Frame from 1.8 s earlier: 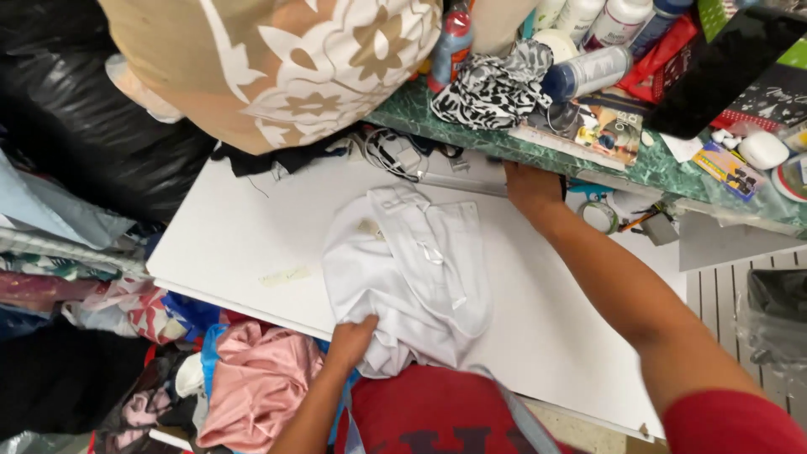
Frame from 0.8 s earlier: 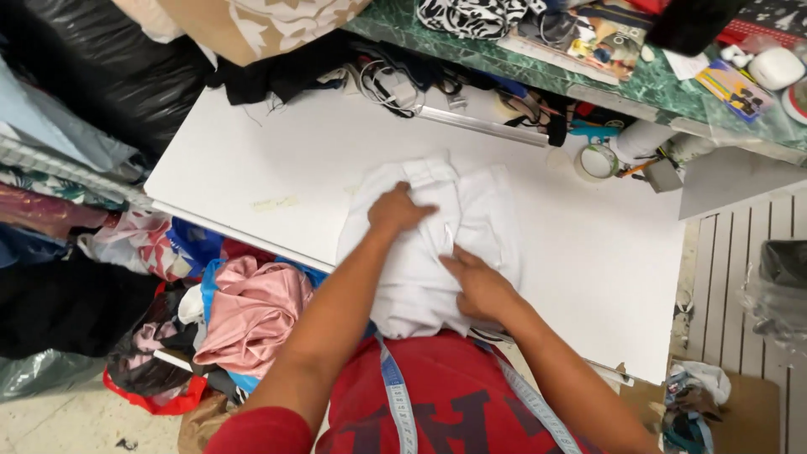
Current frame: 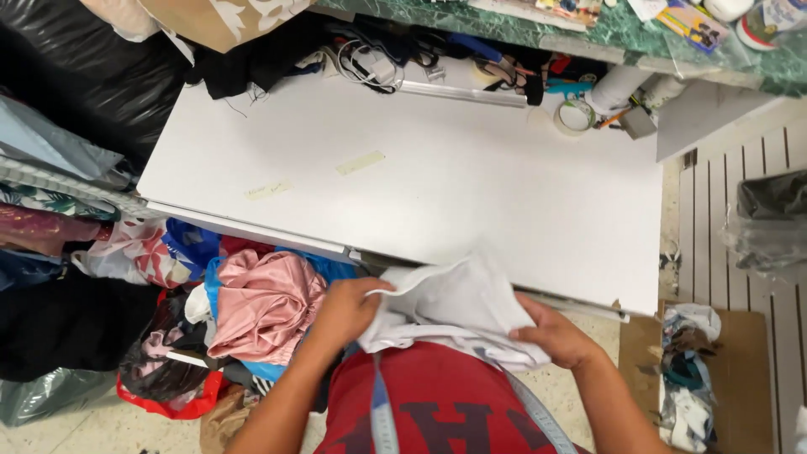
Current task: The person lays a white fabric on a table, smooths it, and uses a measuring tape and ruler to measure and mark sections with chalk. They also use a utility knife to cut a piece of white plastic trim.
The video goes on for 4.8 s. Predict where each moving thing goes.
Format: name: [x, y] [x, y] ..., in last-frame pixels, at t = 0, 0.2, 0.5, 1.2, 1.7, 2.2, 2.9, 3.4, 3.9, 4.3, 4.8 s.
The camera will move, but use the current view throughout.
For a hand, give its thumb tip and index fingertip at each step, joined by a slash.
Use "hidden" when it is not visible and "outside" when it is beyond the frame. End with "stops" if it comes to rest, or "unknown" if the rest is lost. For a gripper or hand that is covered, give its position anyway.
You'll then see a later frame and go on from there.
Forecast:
white trousers: [448, 309] [438, 343] [418, 335] [384, 385] [385, 344] [378, 343] [479, 389] [703, 439] [774, 261] [482, 205] [388, 202]
left hand: [375, 294]/[393, 289] [350, 329]/[364, 336] [356, 331]/[369, 313] [397, 341]/[430, 354] [372, 291]/[371, 289] [285, 363]/[276, 346] [287, 370]/[253, 358] [677, 371]/[667, 358] [721, 298]/[707, 313] [368, 242]/[372, 237] [239, 211]/[226, 223]
right hand: [511, 333]/[501, 293] [528, 324]/[520, 310] [502, 313]/[483, 331] [432, 321]/[417, 300] [416, 314]/[419, 307] [447, 346]/[479, 336] [649, 421]/[670, 351] unknown

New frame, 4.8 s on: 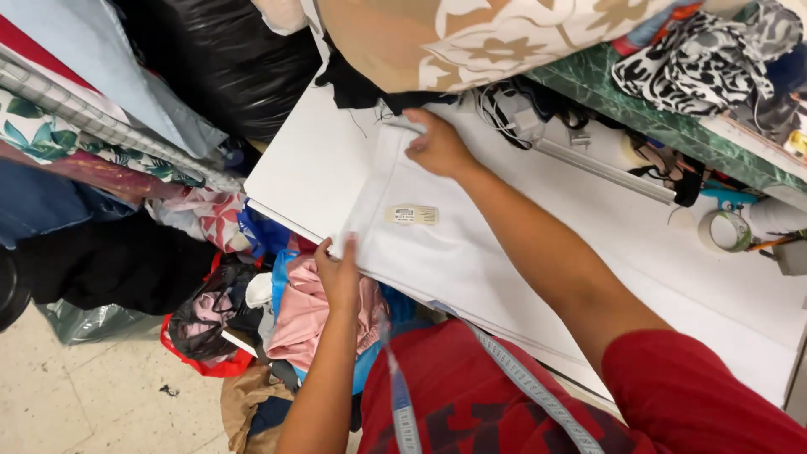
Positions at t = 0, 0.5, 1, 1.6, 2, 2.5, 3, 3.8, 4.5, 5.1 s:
white trousers: [504, 271] [520, 269] [458, 236] [461, 230] [471, 226] [459, 234] [531, 247] [516, 263] [539, 270] [543, 270]
left hand: [348, 237]/[327, 240] [338, 204]/[314, 178] [305, 161]/[291, 138] [405, 231]/[397, 204] [406, 229]/[402, 202] [655, 290]/[670, 256] [691, 312]/[676, 318] [670, 326]/[667, 322] [655, 316]/[649, 308] [685, 342]/[684, 329]
right hand: [410, 150]/[408, 113] [643, 312]/[668, 302] [605, 310]/[634, 300] [676, 408]/[689, 400] [722, 348]/[736, 336] [694, 367]/[703, 345] [687, 362]/[731, 352] [706, 330]/[683, 315] [676, 361]/[671, 354] [693, 341]/[699, 334]

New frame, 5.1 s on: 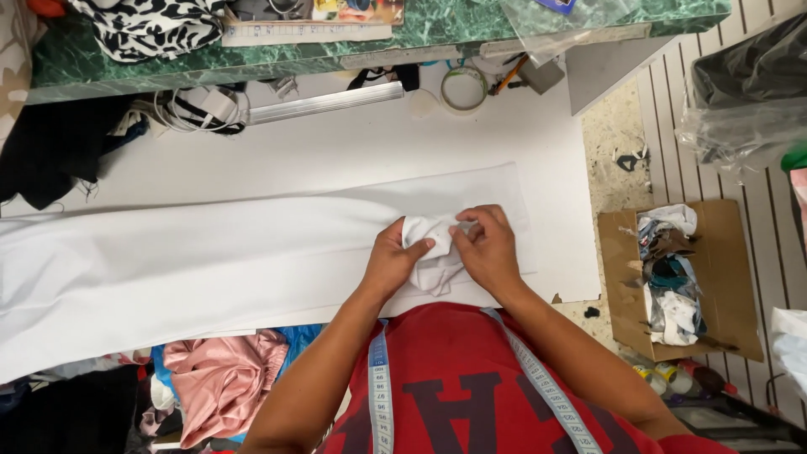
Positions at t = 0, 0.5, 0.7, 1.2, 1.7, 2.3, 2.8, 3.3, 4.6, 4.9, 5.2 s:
white trousers: [252, 267] [256, 268] [260, 267] [255, 268] [245, 270] [260, 267] [268, 262] [272, 263] [283, 271] [284, 269] [291, 268]
left hand: [435, 241]/[434, 228] [432, 244]/[433, 234] [421, 246]/[427, 229] [415, 239]/[435, 201] [395, 245]/[393, 226] [450, 207]/[449, 178] [477, 183]/[480, 171] [497, 169]/[494, 167] [538, 190]/[533, 184] [548, 192]/[538, 183] [547, 194]/[537, 183]
right hand: [456, 230]/[459, 220] [464, 217]/[458, 219] [542, 112]/[533, 107] [467, 233]/[443, 173] [482, 204]/[481, 188] [550, 208]/[557, 196] [516, 270]/[526, 250] [525, 274]/[539, 254] [550, 256]/[569, 233] [542, 263]/[561, 261] [541, 271]/[557, 274]

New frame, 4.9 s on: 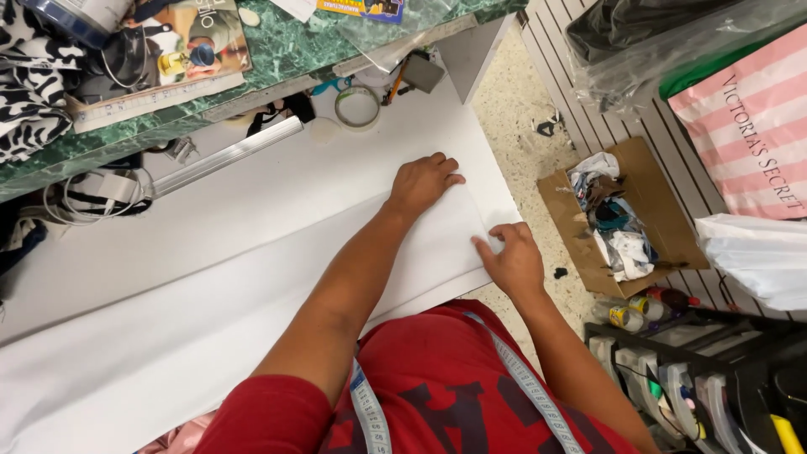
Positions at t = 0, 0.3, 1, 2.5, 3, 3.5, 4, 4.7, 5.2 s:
white trousers: [227, 328] [234, 324] [236, 325] [247, 306] [243, 326] [195, 333] [238, 311] [223, 316] [164, 334]
left hand: [460, 177]/[451, 171] [461, 179]/[449, 172] [462, 177]/[449, 171] [228, 265]/[211, 255] [49, 389]/[17, 388] outside outside outside unknown
right hand: [476, 243]/[493, 236] [478, 251]/[492, 249] [486, 258]/[497, 246] [447, 192]/[469, 153] [454, 196]/[473, 155] [426, 207]/[445, 168] [430, 206]/[447, 165] [432, 212]/[444, 168] [417, 211]/[432, 168]

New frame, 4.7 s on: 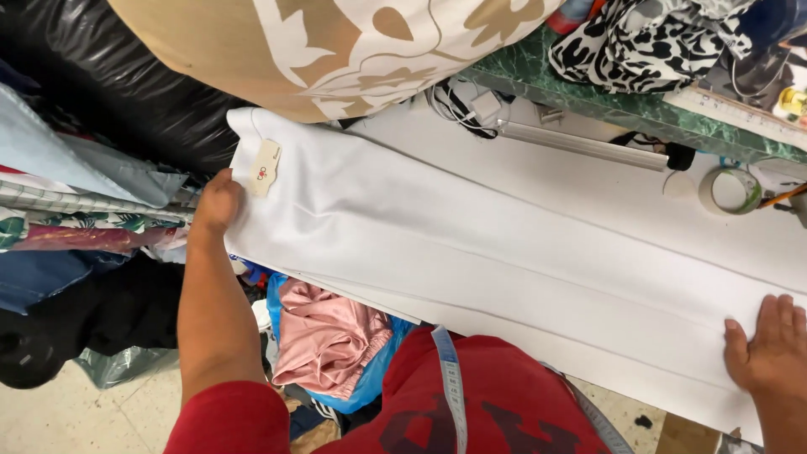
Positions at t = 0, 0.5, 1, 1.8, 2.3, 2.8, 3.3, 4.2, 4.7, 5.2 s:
white trousers: [479, 259] [420, 239] [421, 235] [491, 255] [494, 254] [495, 253] [486, 248] [512, 272] stops
blue-grey measuring tape: [451, 385] [451, 385] [451, 385] [451, 385] [451, 385] [451, 385] [451, 385] outside outside outside
right hand: [734, 326]/[774, 298] [713, 312]/[752, 285] outside [797, 303]/outside [784, 289]/[783, 281] [787, 288]/[786, 278] [770, 295]/[766, 290] [782, 314]/[779, 305] unknown

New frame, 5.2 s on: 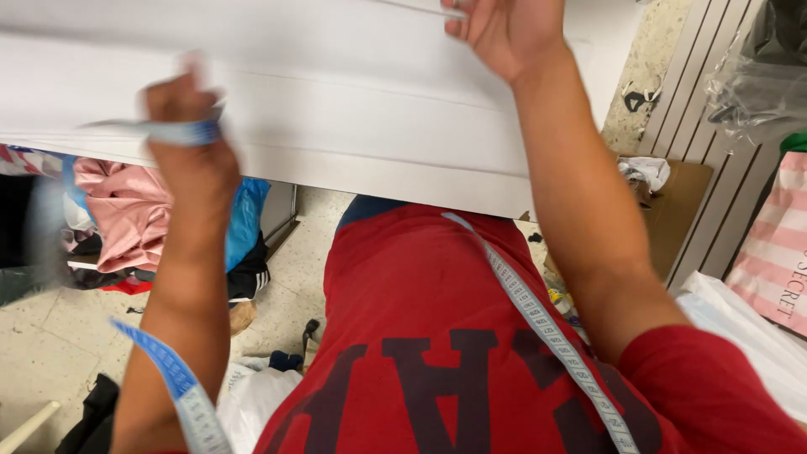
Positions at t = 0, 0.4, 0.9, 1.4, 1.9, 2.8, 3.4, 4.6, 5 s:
blue-grey measuring tape: [145, 340] [410, 217] [482, 220] [507, 241] [507, 230] [515, 220] [518, 222] [537, 219] [534, 218]
white tailor's chalk: hidden hidden hidden hidden hidden hidden hidden [523, 41] outside
left hand: [207, 97]/[214, 86] [556, 124]/[587, 78] [536, 88]/[544, 49] [592, 112]/[579, 70] [598, 98]/[577, 57] [597, 99]/[578, 52] [595, 98]/[583, 52] [625, 108]/[591, 47] [620, 110]/[592, 45]
right hand: outside [556, 124]/[546, 115] [615, 106]/[623, 132] [601, 83]/[604, 95] [610, 59]/[607, 80] [608, 53]/[605, 78] [605, 52]/[603, 77] [552, 23]/[529, 46] outside

